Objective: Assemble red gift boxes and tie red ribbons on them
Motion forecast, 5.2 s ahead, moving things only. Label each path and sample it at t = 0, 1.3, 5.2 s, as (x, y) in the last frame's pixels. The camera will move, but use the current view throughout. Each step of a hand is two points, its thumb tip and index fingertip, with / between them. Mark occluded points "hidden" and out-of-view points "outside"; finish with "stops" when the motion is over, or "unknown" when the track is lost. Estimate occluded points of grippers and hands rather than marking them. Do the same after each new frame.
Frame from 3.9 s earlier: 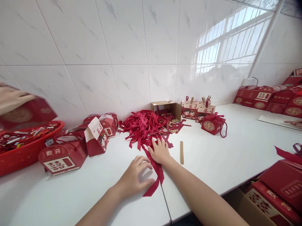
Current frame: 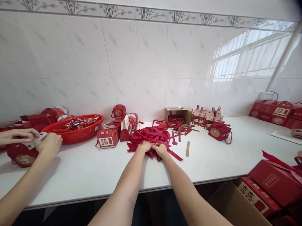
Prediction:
left hand: (151, 134)/(150, 133) (133, 133)/(134, 134) unknown
right hand: (150, 147)/(151, 145) (151, 140)/(153, 133) (168, 133)/(167, 133)

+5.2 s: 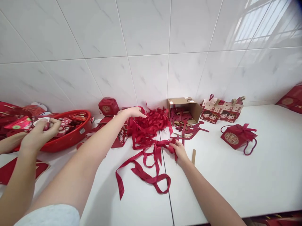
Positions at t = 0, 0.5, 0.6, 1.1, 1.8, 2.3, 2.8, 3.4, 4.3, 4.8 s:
small bunch of red ribbons: (169, 146) (195, 150) (197, 152) (190, 152) (176, 150) (174, 149) (176, 146) stops
gold handle strap: hidden hidden hidden hidden hidden hidden hidden hidden (170, 130) (153, 170)
right hand: (169, 143)/(168, 141) (196, 141)/(194, 148) (202, 142)/(199, 149) (192, 142)/(194, 149) (181, 140)/(179, 138) (183, 138)/(181, 136) (210, 135)/(214, 131) (192, 135)/(192, 130) (184, 126)/(179, 126) (158, 158)/(148, 165)

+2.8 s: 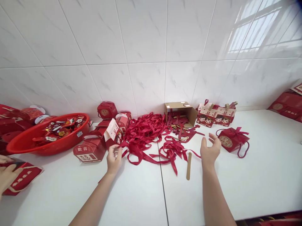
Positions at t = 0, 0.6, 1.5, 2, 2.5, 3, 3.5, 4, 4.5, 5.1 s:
gold handle strap: hidden hidden (167, 132) (147, 168) (150, 166) (146, 158) (151, 151) (153, 155) (149, 154) (145, 154)
cartoon couple gift box with cream top: (113, 134) (113, 134) (113, 134) (113, 134) (113, 134) (113, 134) (117, 134) (148, 144) (147, 147) (149, 143)
left hand: (121, 148)/(120, 146) (133, 151)/(130, 145) (129, 139)/(127, 132) (145, 155)/(151, 150) (149, 156)/(148, 157) (137, 136)/(134, 130) (113, 129)/(102, 122) (140, 135)/(123, 117) (139, 131)/(136, 134) (144, 135)/(144, 134)
right hand: (204, 138)/(208, 133) (189, 138)/(189, 134) (180, 128)/(175, 129) (153, 157)/(142, 163) (148, 159)/(142, 163) (151, 143)/(144, 147) (157, 138)/(150, 139) (151, 137)/(149, 139) (151, 135)/(148, 138) (152, 135)/(147, 136)

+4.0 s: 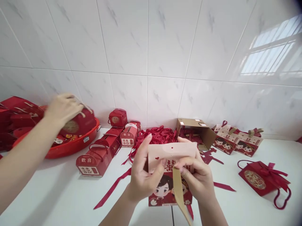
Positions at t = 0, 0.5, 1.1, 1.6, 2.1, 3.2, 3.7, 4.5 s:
gold handle strap: (179, 195) (174, 192) (169, 191) (171, 188) (149, 149) (160, 158) (149, 169) (156, 171)
cartoon couple gift box with cream top: (170, 174) (169, 177) (170, 172) (174, 168) (170, 175) (173, 178) (171, 169) (175, 170)
left hand: (162, 161)/(146, 136) (162, 156)/(158, 160) (167, 162)/(169, 162) (167, 164)/(168, 160) (155, 149)/(145, 139) (155, 150)/(164, 147) (162, 162)/(163, 161) (167, 165)/(170, 165)
right hand: (176, 166)/(173, 168) (176, 163)/(173, 166) (176, 163)/(171, 164) (177, 161)/(183, 155) (168, 164)/(176, 161) (171, 177)/(177, 172) (171, 172)/(176, 173) (170, 170)/(176, 168)

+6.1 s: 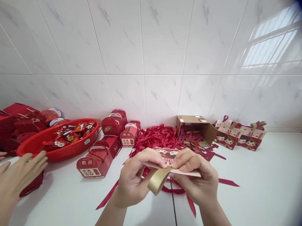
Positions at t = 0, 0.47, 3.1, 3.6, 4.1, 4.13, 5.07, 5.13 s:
gold handle strap: (158, 181) (153, 181) hidden (258, 134) stops
cartoon couple gift box with cream top: (168, 161) (165, 161) (250, 149) stops
red arched gift box with cord handle: (95, 163) (95, 163) (96, 162) (127, 179) (129, 181) (129, 181) (156, 174) (156, 174)
single red ribbon: hidden hidden hidden (208, 148) (187, 190) (187, 190) (192, 187) (193, 188)
left hand: (161, 175)/(162, 166) (157, 170)/(154, 158) (99, 157)/(96, 155) (122, 171)/(123, 173) (115, 166)/(112, 165) (117, 166)/(114, 166) (150, 158)/(153, 161) (153, 159)/(157, 161)
right hand: (172, 173)/(184, 177) (167, 172)/(167, 168) unknown

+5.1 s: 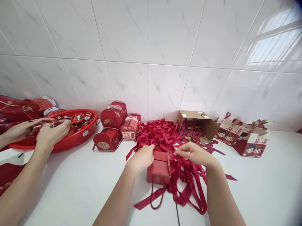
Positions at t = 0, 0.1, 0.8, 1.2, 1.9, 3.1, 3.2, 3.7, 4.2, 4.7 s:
single red ribbon: (197, 182) (198, 182) (198, 182) (197, 180) (187, 173) (166, 170) (166, 170) (163, 171) (158, 160) (162, 159)
left hand: (153, 152)/(156, 155) (156, 153)/(159, 155) (167, 160)/(170, 160) (165, 158)/(166, 164) (161, 146)/(162, 150) (151, 158)/(153, 152) (152, 158)/(154, 153) (154, 155)/(151, 157) (120, 137)/(121, 139) (155, 153)/(154, 153)
right hand: (175, 153)/(179, 163) (175, 152)/(180, 162) (175, 153)/(179, 163) (172, 155)/(184, 163) (165, 149)/(162, 151) (155, 154)/(158, 158) (155, 156)/(157, 160) (155, 156)/(157, 160) (179, 142)/(176, 139) (167, 165)/(169, 158)

